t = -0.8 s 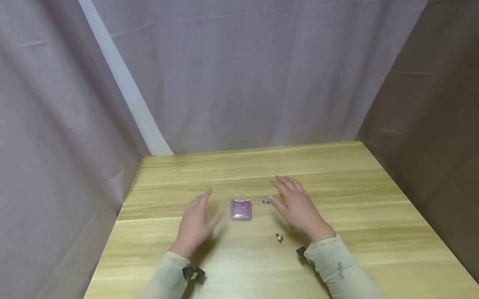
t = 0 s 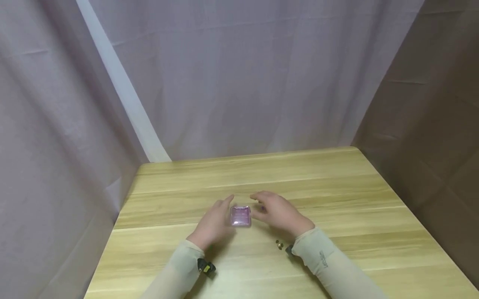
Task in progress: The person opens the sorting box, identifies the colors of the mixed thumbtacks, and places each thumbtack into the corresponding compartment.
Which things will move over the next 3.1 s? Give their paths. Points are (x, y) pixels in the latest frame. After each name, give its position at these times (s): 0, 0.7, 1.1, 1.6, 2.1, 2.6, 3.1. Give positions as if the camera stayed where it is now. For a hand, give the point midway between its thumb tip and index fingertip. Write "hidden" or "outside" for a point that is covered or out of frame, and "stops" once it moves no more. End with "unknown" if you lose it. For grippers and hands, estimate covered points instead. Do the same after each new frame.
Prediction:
right hand: (258, 205) (253, 214) (253, 217) (253, 217) (253, 215) (254, 206) (255, 201)

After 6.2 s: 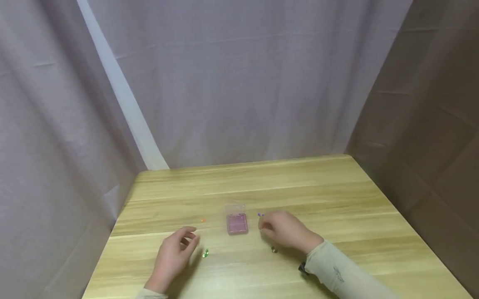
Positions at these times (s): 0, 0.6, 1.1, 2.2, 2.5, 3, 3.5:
gold thumbtack: (262, 237) (243, 222) (239, 226) stops

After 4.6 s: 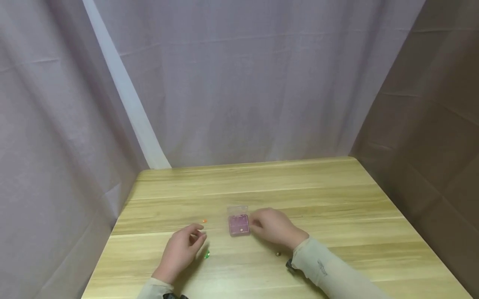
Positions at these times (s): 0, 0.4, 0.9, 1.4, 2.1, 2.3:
right hand: (259, 226) (253, 224) (252, 224) (258, 226) (278, 234) (282, 236)

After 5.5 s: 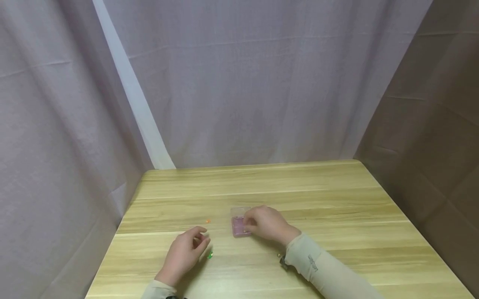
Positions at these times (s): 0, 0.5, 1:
right hand: (252, 225) (256, 226) (275, 232)

